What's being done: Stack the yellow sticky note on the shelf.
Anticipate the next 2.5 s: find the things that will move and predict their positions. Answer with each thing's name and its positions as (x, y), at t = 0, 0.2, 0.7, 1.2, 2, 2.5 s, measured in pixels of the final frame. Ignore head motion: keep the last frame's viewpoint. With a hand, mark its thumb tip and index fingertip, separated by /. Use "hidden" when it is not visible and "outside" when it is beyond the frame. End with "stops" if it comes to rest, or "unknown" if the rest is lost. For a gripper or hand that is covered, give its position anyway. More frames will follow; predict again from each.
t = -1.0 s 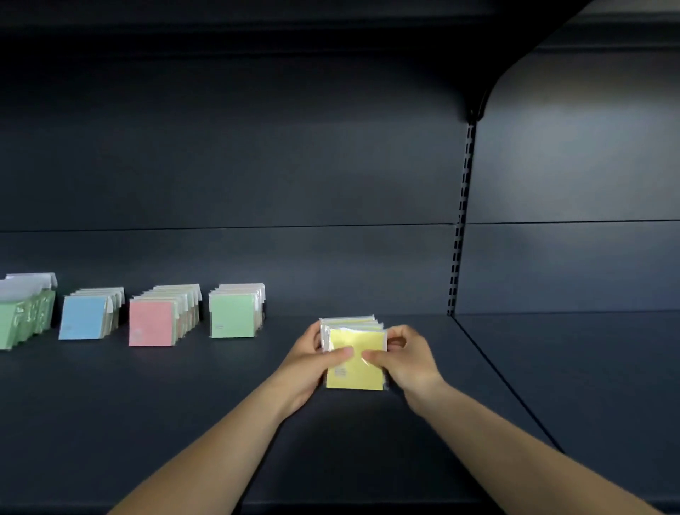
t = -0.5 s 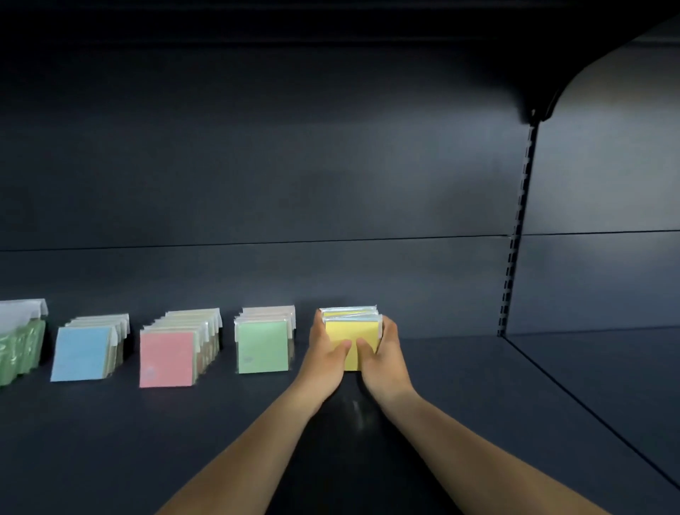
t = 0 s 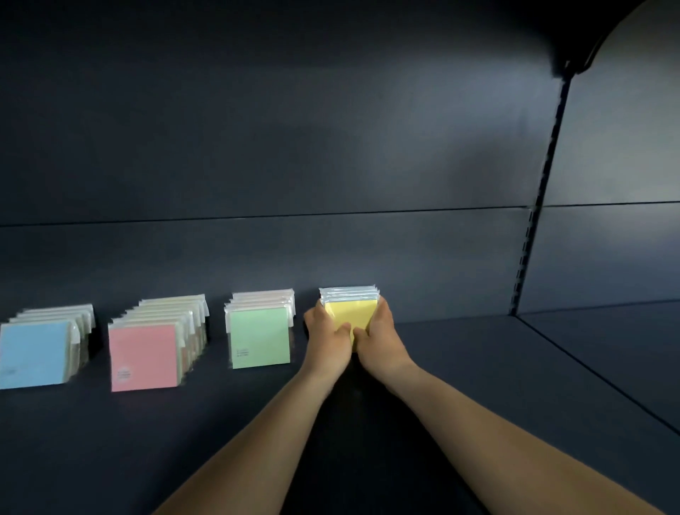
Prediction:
green sticky note pack: (259, 337) (259, 337) (259, 337) (259, 337) (259, 337) (261, 380)
left hand: (340, 325)/(330, 301) (336, 323)/(326, 300) (337, 319)/(312, 313) (306, 462)/(293, 451) outside (215, 390)/(216, 390)
right hand: (359, 330)/(361, 297) (356, 328)/(357, 297) (360, 327)/(379, 296) (353, 488)/(385, 361) outside (247, 404)/(273, 419)

